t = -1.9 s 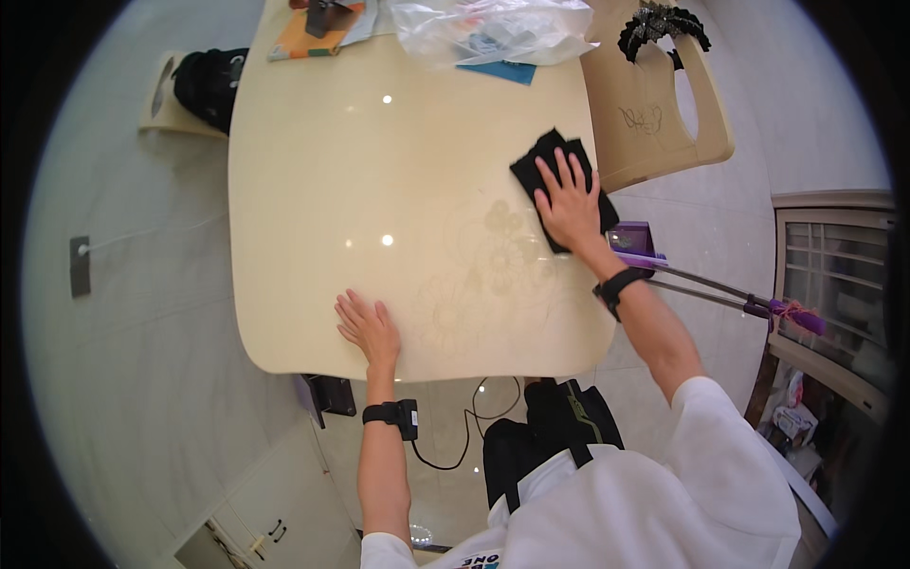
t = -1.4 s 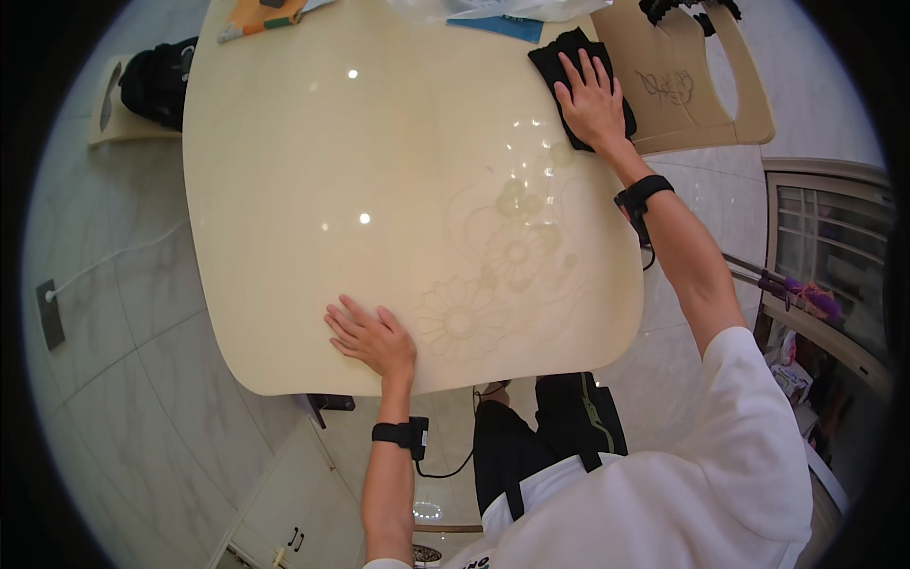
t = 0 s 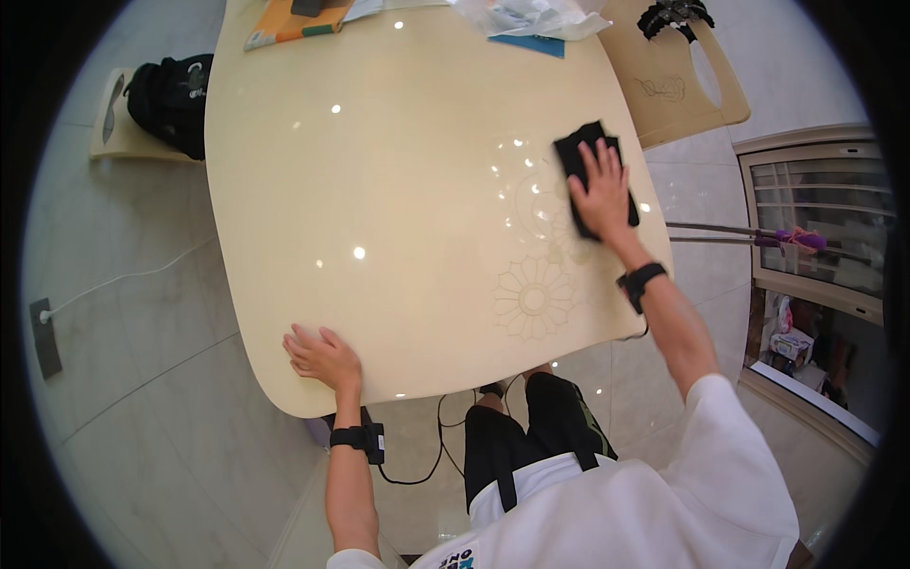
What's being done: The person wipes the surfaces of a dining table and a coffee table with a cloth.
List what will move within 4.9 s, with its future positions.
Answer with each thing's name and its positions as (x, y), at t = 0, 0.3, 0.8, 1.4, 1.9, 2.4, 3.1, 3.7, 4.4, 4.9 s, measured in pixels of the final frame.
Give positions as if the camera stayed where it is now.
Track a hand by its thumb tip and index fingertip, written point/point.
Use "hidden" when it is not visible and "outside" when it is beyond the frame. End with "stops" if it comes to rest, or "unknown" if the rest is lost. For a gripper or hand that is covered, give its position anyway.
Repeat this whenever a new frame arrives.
folded black cloth: (596, 179) (598, 170) (388, 334) (595, 177) (467, 240) (309, 355) (483, 188) (313, 375) (472, 344) (295, 330)
left hand: (321, 329)/(292, 326) (327, 325)/(295, 321) (301, 313)/(281, 306) (267, 313)/(243, 306) (275, 307)/(248, 302) (259, 259)/(245, 248) (267, 268)/(249, 245) (280, 244)/(267, 218) (265, 186)/(258, 160) (272, 193)/(266, 165)
right hand: (572, 179)/(584, 144) (571, 160)/(591, 129) (361, 361)/(358, 321) (570, 163)/(590, 133) (436, 240)/(455, 202) (289, 377)/(282, 342) (455, 181)/(475, 147) (285, 380)/(296, 355) (460, 324)/(498, 320) (277, 312)/(306, 311)

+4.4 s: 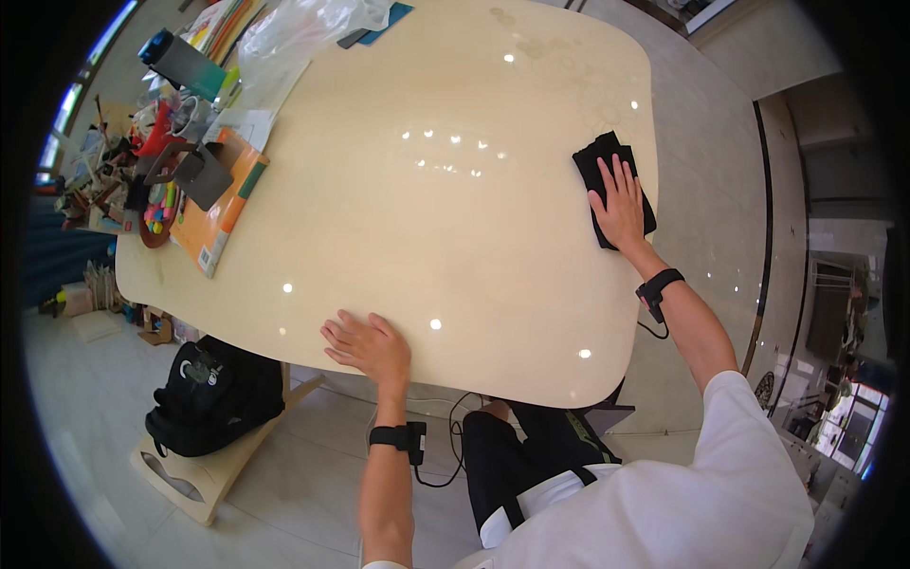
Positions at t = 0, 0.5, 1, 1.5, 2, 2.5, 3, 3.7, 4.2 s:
folded black cloth: (613, 189) (532, 347) (499, 233) (505, 144) (353, 326) (405, 122) (370, 114) (267, 315) (212, 303)
left hand: (371, 316)/(339, 313) (382, 313)/(348, 308) (289, 273)/(269, 261) (298, 275)/(276, 262) (258, 287)/(244, 275) (261, 301)/(248, 286) (258, 297)/(246, 281) (209, 323)/(194, 319) (207, 339)/(202, 334)
right hand: (592, 192)/(602, 158) (502, 363)/(520, 325) (472, 243)/(485, 199) (477, 146)/(494, 111) (330, 358)/(322, 316) (387, 136)/(389, 98) (350, 127)/(351, 93) (260, 352)/(242, 318) (215, 335)/(194, 308)

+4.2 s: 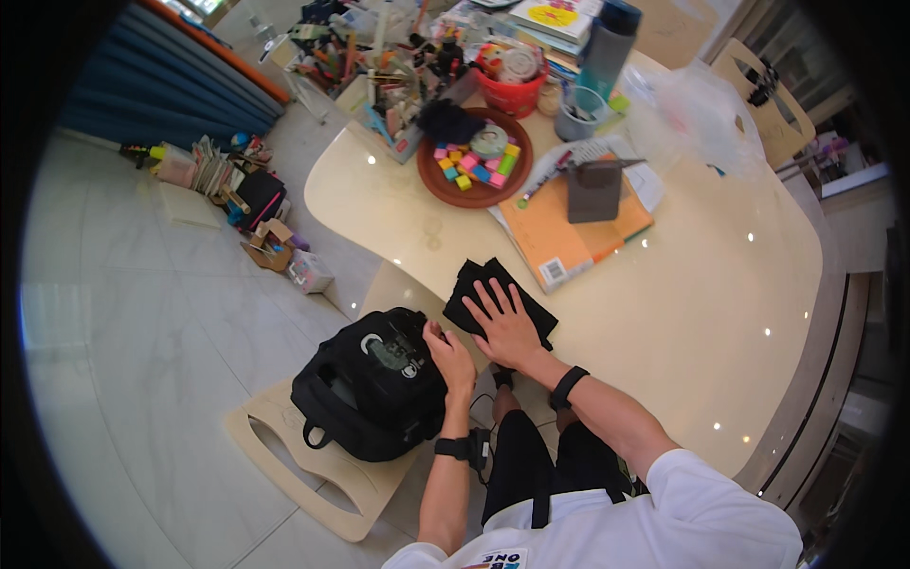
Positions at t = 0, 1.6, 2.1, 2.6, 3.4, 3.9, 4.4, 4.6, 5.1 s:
folded black cloth: (498, 304) (621, 387) (708, 258) (693, 218) (563, 354) (384, 195) (398, 232) (488, 311) (753, 389)
left hand: (446, 331)/(430, 319) (567, 357)/(546, 345) (594, 344)/(583, 324) (600, 352)/(592, 329) (481, 347)/(463, 338) (403, 343)/(406, 339) (431, 355)/(433, 349) (468, 362)/(472, 355) (634, 371)/(636, 348)
right hand: (476, 337)/(466, 298) (596, 413)/(600, 378) (689, 262)/(699, 231) (674, 225)/(677, 194) (543, 391)/(532, 353) (360, 214)/(355, 181) (374, 257)/(370, 221) (462, 341)/(455, 301) (742, 382)/(762, 368)

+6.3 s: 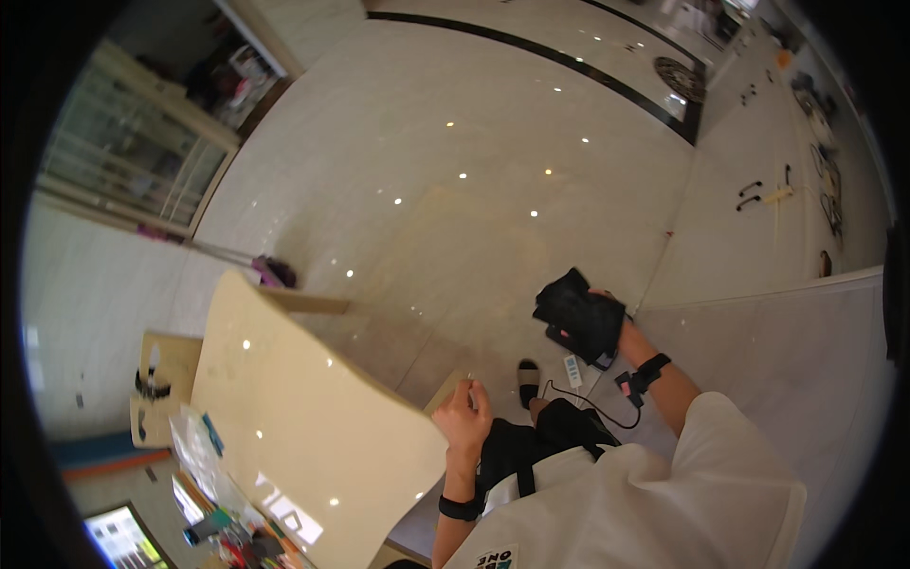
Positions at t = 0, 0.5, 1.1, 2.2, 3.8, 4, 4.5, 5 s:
folded black cloth: (580, 316) (703, 179) hidden hidden (757, 15) (760, 14) (757, 17) (733, 21)
left hand: (473, 380)/(476, 389) (567, 174)/(551, 191) (619, 37)/(605, 43) outside unknown
right hand: (573, 321)/(562, 306) (683, 177)/(690, 158) unknown

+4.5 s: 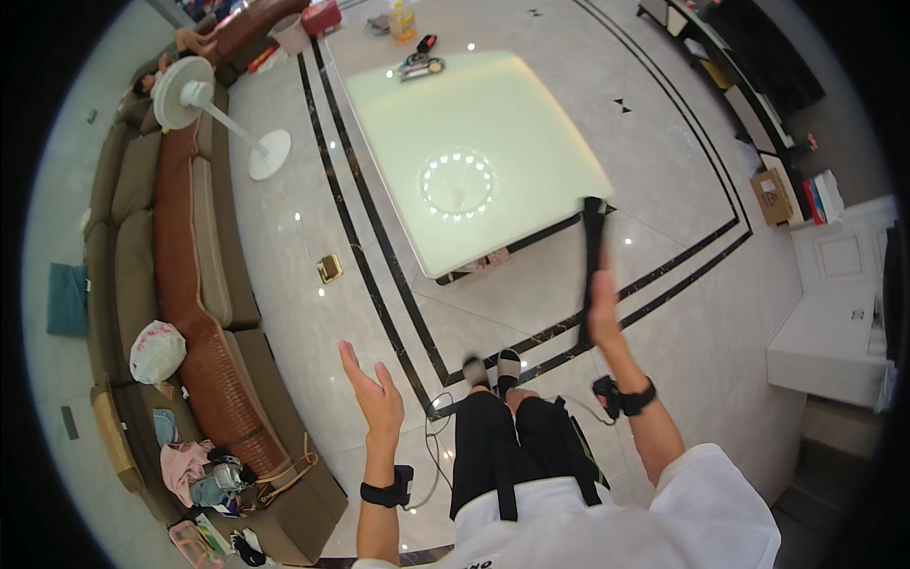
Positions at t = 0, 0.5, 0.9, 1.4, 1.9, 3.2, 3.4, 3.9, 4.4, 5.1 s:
folded black cloth: (591, 270) (442, 230) (484, 213) (511, 202) (478, 217) (539, 190) (541, 203) (537, 95) (489, 224) (508, 104)
left hand: (379, 363)/(343, 342) (408, 273)/(393, 274) (416, 263)/(406, 272) (401, 266)/(402, 275) (432, 256)/(409, 264) (500, 236)/(471, 228) (495, 231)/(467, 227) (493, 223)/(467, 221) (458, 241)/(434, 258) (426, 265)/(403, 284)
right hand: (608, 270)/(596, 231) (414, 250)/(410, 226) (468, 225)/(461, 199) (494, 204)/(503, 182) (464, 232)/(457, 204) (539, 210)/(520, 191) (551, 222)/(524, 208) (523, 99)/(522, 80) (494, 247)/(468, 231) (494, 108)/(494, 90)

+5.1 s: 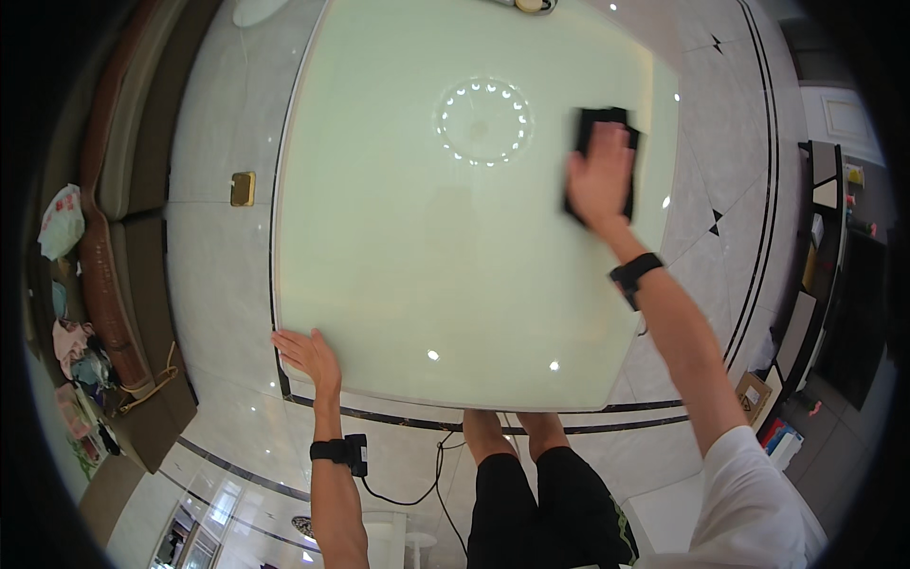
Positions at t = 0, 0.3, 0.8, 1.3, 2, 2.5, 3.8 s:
folded black cloth: (601, 166) (365, 313) (599, 258) (370, 299) (424, 293) (372, 224) (389, 102)
left hand: (310, 327)/(276, 328) (304, 326)/(283, 323) (308, 290)/(286, 291) (305, 292)/(301, 293) (265, 269)/(283, 279) (289, 128)/(296, 95) (380, 4)/outside
right hand: (575, 153)/(601, 124) (345, 348)/(325, 304) (584, 238)/(619, 215) (338, 305)/(360, 266) (412, 268)/(460, 269) (349, 206)/(400, 195) (359, 83)/(413, 77)

